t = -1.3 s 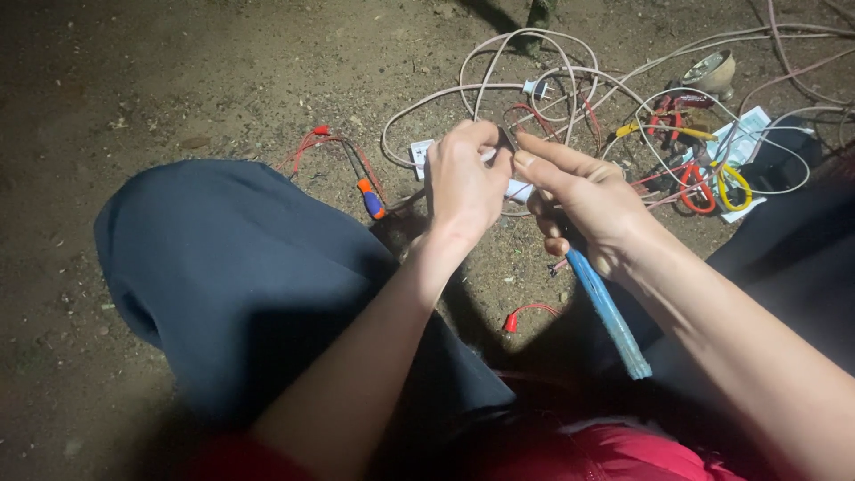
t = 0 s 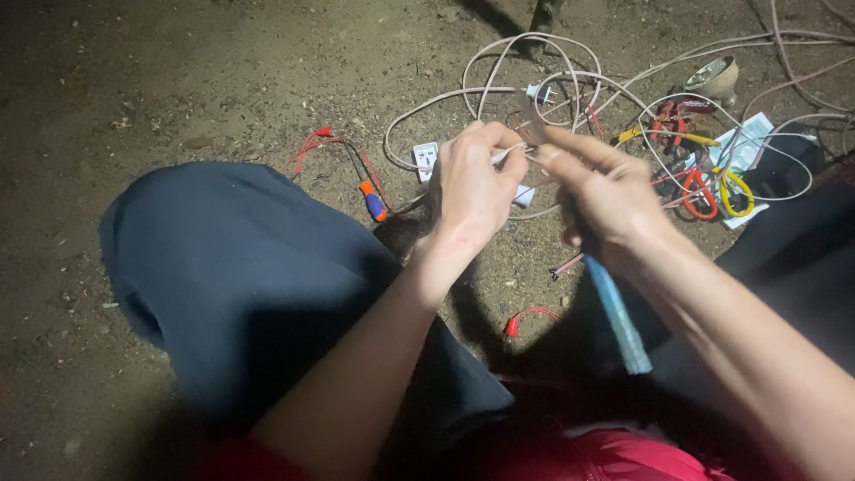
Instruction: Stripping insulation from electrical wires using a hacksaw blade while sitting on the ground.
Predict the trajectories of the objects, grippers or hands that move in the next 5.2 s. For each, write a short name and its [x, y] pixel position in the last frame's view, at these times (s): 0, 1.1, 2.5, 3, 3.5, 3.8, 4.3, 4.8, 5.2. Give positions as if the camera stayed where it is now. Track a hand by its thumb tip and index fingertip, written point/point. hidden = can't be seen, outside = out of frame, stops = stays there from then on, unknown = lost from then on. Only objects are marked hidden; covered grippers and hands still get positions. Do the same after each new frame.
blue-handled knife: [588, 254] [606, 215] [600, 189] [548, 197] [601, 185] [602, 191] [594, 175] [598, 171] [641, 154]
long pale sheathed electrical cable: [514, 96] [499, 98] hidden hidden [509, 109] [495, 74] [482, 93] [470, 101] [553, 109]
left hand: [513, 155]/[521, 152] [509, 131]/[521, 125] unknown
right hand: [543, 150]/[554, 132] [590, 94]/[564, 131] [629, 34]/[541, 80] [503, 129]/[488, 122] [571, 112]/[545, 116] [590, 99]/[575, 130] [575, 87]/[561, 106] [591, 66]/[588, 82] [610, 44]/[620, 65]

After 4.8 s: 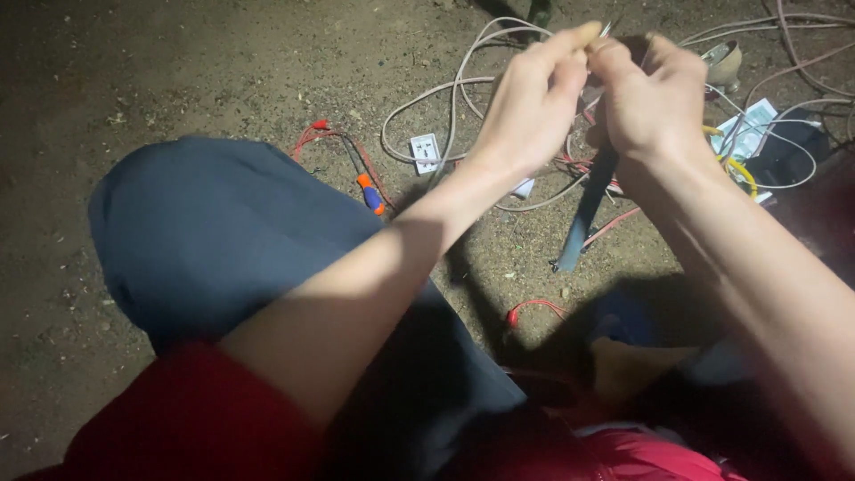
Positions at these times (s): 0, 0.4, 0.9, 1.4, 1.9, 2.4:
blue-handled knife: [608, 154] [656, 129] [703, 139] [658, 173] [651, 174] [647, 181]
long pale sheathed electrical cable: [474, 83] [563, 82] [552, 108] stops
left hand: [575, 63]/[596, 21] [565, 34]/[577, 57] [566, 32]/[570, 44] [542, 47]/[545, 65] [541, 60]/[546, 79] [535, 75]/[536, 95]
right hand: [601, 42]/[597, 60] [623, 11]/[634, 33] outside/[617, 31] [606, 53]/[568, 37] [596, 59]/[569, 41] [594, 68]/[565, 63]

